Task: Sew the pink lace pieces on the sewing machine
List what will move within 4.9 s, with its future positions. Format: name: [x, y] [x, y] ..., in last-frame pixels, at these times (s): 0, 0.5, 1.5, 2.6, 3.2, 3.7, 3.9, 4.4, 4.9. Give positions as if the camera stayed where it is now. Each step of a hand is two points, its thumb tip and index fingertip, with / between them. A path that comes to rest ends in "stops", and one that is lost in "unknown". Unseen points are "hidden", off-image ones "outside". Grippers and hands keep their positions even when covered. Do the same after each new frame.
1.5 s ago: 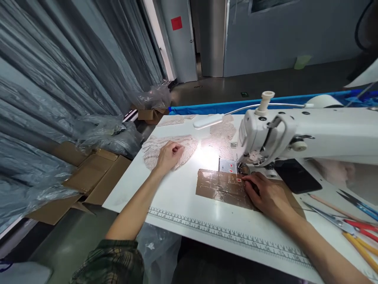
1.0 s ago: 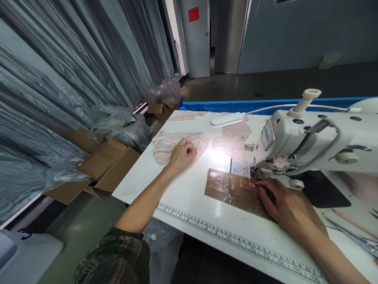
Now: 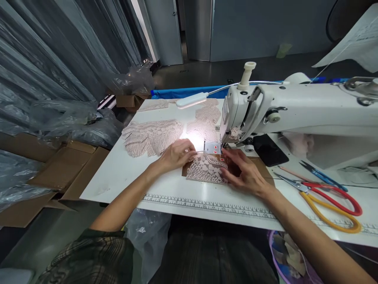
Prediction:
pink lace piece: [204, 167] [218, 199] [219, 170] [206, 172] [205, 173] [204, 173] [205, 172] [205, 173] [207, 175]
left hand: [199, 153]/[195, 155] [213, 172]/[198, 175] [214, 169]/[217, 160] [208, 167]/[202, 153] [206, 168]/[202, 152] [204, 167]/[200, 151] [206, 168]/[201, 152] [206, 165]/[200, 151] [215, 167]/[218, 163]
right hand: [223, 170]/[220, 151] [244, 197]/[244, 205] [224, 158]/[223, 158] [226, 161]/[216, 154] [228, 165]/[217, 158] [227, 177]/[215, 172] stops

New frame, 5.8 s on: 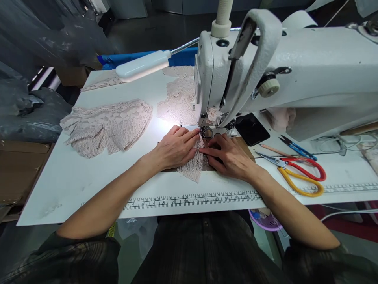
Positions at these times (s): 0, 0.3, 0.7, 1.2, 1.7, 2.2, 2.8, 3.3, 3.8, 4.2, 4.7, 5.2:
pink lace piece: [192, 159] [192, 159] [193, 159] [195, 158] [195, 152] [194, 148] [193, 136] [191, 140] [191, 137] [188, 138] stops
left hand: [197, 150]/[199, 139] [197, 151]/[200, 139] [198, 151]/[200, 138] [197, 153]/[201, 145] [199, 148]/[200, 138] [196, 143]/[199, 133] [196, 156]/[191, 159] [194, 147]/[190, 152] [196, 153]/[198, 152] [199, 157]/[201, 157] [198, 158]/[198, 160] [197, 164]/[201, 161]

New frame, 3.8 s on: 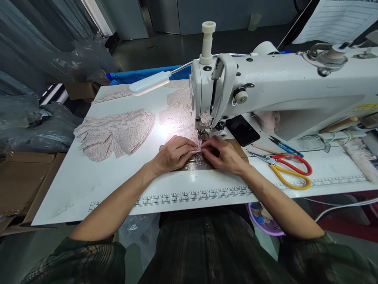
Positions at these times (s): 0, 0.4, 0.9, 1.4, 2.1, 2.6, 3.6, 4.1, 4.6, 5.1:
pink lace piece: [189, 140] [187, 140] [188, 140] [187, 142] [186, 137] [184, 133] [182, 128] stops
left hand: [194, 153]/[196, 152] [197, 157]/[199, 157] [196, 158]/[196, 160] [196, 163]/[199, 161] [195, 162]/[198, 159] [195, 160]/[199, 152] [197, 158]/[198, 143] [198, 156]/[198, 142] [198, 153]/[196, 137] [197, 146]/[192, 138]
right hand: [205, 151]/[203, 150] [207, 151]/[199, 146] [208, 150]/[199, 143] [210, 155]/[198, 153] [209, 154]/[199, 149] [207, 151]/[198, 143] [206, 149]/[198, 144] [214, 133]/[212, 142] [211, 143]/[207, 140] [211, 143]/[208, 140]

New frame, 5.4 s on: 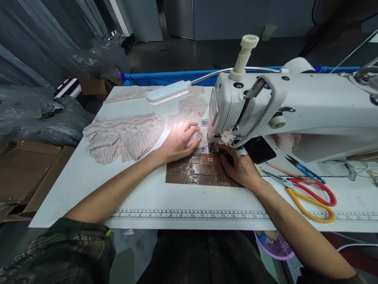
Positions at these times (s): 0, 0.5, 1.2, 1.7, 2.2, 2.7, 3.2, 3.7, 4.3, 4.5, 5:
pink lace piece: hidden hidden [129, 135] [128, 137] [174, 174] [178, 173] [186, 173] [193, 183] [224, 277] [210, 242] [197, 178]
pink lace piece: [181, 121] [189, 106] [184, 111] stops
left hand: [199, 139]/[199, 136] [191, 115]/[195, 115] [153, 138]/[150, 130] [143, 137]/[145, 144] [189, 172]/[184, 172] [179, 156]/[183, 150] [169, 145]/[168, 147] [181, 152]/[183, 143] [221, 247]/[239, 252] [215, 242]/[229, 221] [178, 151]/[184, 146]
right hand: [222, 157]/[219, 151] [222, 156]/[219, 149] [220, 161]/[217, 151] [221, 161]/[217, 151] [222, 158]/[218, 151] [200, 189]/[192, 179] [207, 179]/[207, 177] [206, 184]/[207, 183] [237, 254]/[209, 213] [230, 242]/[218, 233] [228, 157]/[227, 160]

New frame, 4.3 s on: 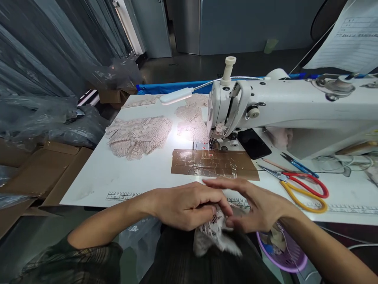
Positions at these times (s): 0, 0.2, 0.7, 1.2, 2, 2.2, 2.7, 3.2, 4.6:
pink lace piece: [214, 229] [205, 208] [198, 169] [209, 163] [194, 170] [193, 168] stops
left hand: [214, 212]/[229, 218] [209, 208]/[222, 195] [182, 145]/[188, 141] [197, 166]/[198, 157] [195, 149]/[197, 151] [195, 159]/[191, 148] [193, 160]/[191, 149] [193, 162]/[190, 148] [195, 166]/[189, 148]
right hand: [227, 220]/[205, 186] [222, 212]/[213, 207] [225, 151]/[225, 155] [230, 152]/[233, 151] [199, 150]/[198, 148] [208, 151]/[206, 150] [210, 159]/[204, 152] [210, 161]/[202, 152] [216, 163]/[205, 155]

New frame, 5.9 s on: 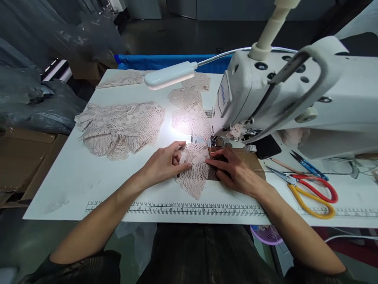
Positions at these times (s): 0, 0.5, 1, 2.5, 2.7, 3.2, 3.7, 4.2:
pink lace piece: [193, 169] [193, 169] [194, 168] [201, 166] [202, 166] [203, 166] [204, 165] [204, 158]
left hand: [192, 166]/[187, 145] [192, 167]/[187, 145] [192, 156]/[187, 141] [208, 159]/[212, 147] [208, 160]/[212, 146] [208, 159]/[212, 147] [209, 162]/[212, 154] [210, 156]/[213, 146]
right hand: [219, 170]/[205, 163] [218, 173]/[204, 167] [218, 173]/[204, 168] [220, 168]/[208, 161] [220, 167]/[208, 161] [220, 168]/[208, 161] [219, 166]/[210, 158] [219, 160]/[212, 150]

